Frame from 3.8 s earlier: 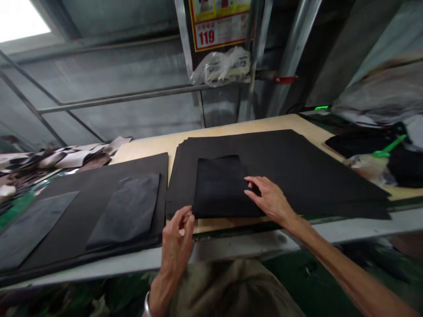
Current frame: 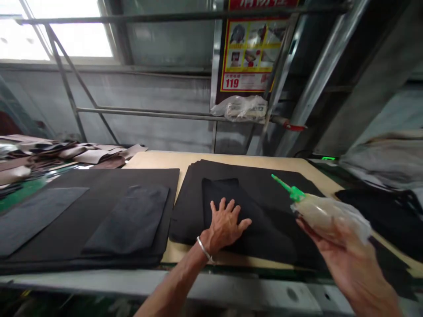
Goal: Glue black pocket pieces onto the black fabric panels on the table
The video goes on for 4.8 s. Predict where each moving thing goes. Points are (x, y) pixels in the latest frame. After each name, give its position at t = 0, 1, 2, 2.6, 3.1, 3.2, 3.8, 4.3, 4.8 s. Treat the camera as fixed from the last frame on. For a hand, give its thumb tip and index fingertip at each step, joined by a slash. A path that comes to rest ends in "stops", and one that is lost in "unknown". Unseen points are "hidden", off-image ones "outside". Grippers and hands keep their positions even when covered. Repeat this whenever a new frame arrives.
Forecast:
glue bottle with green nozzle: (324, 216) (279, 201) (210, 191) (205, 192) (222, 190) (209, 190) (207, 190) (223, 191) (206, 191)
black fabric pocket piece: (233, 214) (227, 228) (218, 233) stops
left hand: (251, 219)/(242, 209) (226, 242)/(229, 231) (205, 213)/(202, 203) stops
right hand: (330, 212)/(322, 202) (271, 208)/(282, 192) (215, 195)/(209, 179) (214, 197)/(206, 179) (229, 195)/(220, 179) (218, 196)/(210, 179) (215, 196)/(208, 180) (230, 195)/(223, 180) (210, 195)/(205, 180)

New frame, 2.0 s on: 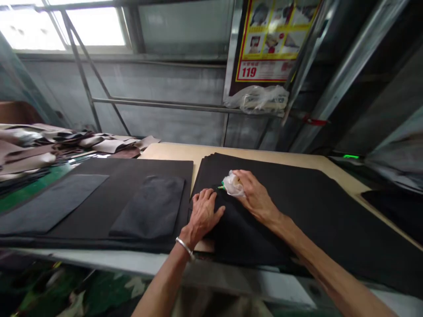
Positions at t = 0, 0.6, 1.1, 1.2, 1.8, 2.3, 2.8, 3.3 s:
glue bottle with green nozzle: (233, 185) (229, 185) (245, 184) (231, 184) (229, 183) (245, 185) (228, 184) (247, 186)
right hand: (236, 190)/(230, 173) (234, 191)/(227, 173) (250, 190)/(242, 173) (239, 190)/(231, 173) (236, 191)/(229, 174) (252, 190)/(244, 174) (231, 189)/(226, 173) (255, 194)/(246, 176)

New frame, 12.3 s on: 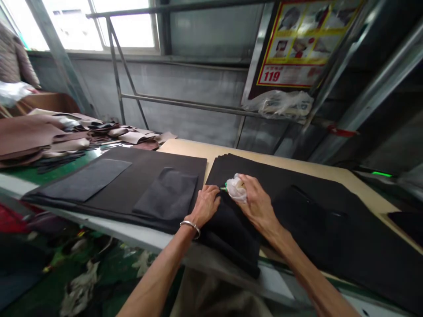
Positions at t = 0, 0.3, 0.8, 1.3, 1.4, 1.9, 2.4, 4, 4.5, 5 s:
glue bottle with green nozzle: (236, 188) (240, 188) (277, 202) (267, 198) (282, 202) (283, 206) (293, 209) outside outside outside
black fabric pocket piece: (230, 232) (230, 231) (230, 225) (229, 226) (228, 226) (229, 226) (229, 226) hidden hidden (241, 230)
right hand: (237, 193)/(236, 175) (241, 192)/(238, 175) (275, 207)/(271, 187) (267, 204)/(259, 183) (281, 207)/(273, 187) (283, 211)/(275, 189) (288, 212)/(285, 193) outside outside outside

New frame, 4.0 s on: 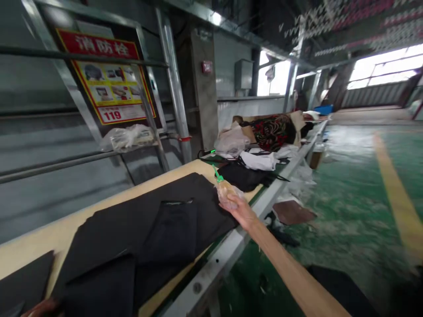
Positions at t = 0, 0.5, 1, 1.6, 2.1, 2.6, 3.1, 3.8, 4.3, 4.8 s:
glue bottle with green nozzle: (227, 193) (238, 189) (228, 197) (228, 197) (228, 197) (228, 197) (228, 197) hidden hidden hidden
right hand: (228, 194)/(226, 189) (239, 194)/(243, 190) (222, 202)/(222, 196) (136, 250)/(130, 259) (131, 254)/(129, 259) (131, 246)/(128, 252) (135, 261)/(127, 270) (126, 260)/(122, 267) (125, 262)/(118, 268) (113, 246)/(112, 248)

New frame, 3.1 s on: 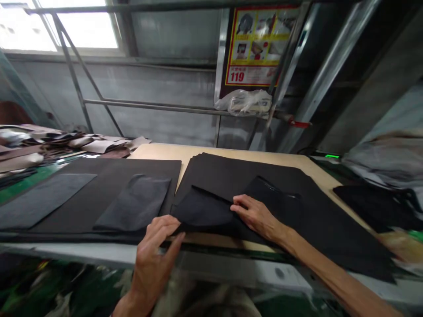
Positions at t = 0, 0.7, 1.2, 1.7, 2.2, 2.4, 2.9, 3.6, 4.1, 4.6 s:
black fabric pocket piece: (205, 212) (201, 213) (197, 212) (200, 215) (242, 211) (226, 207) (220, 203) (219, 203) (219, 203) (220, 208)
left hand: (180, 231)/(182, 230) (169, 224)/(169, 223) (165, 220)/(164, 220) (159, 217)/(158, 218) (203, 232)/(206, 244) (204, 233)/(207, 245) (198, 228)/(192, 234) (198, 223)/(188, 233) (197, 219)/(191, 230) (197, 223)/(191, 233)
right hand: (240, 210)/(231, 210) (235, 204)/(230, 206) (234, 204)/(227, 204) (238, 189)/(236, 190) (228, 150)/(234, 141) (215, 159)/(217, 156) (205, 166)/(206, 165) (200, 170)/(203, 169) (200, 170)/(203, 170) (209, 166)/(210, 167)

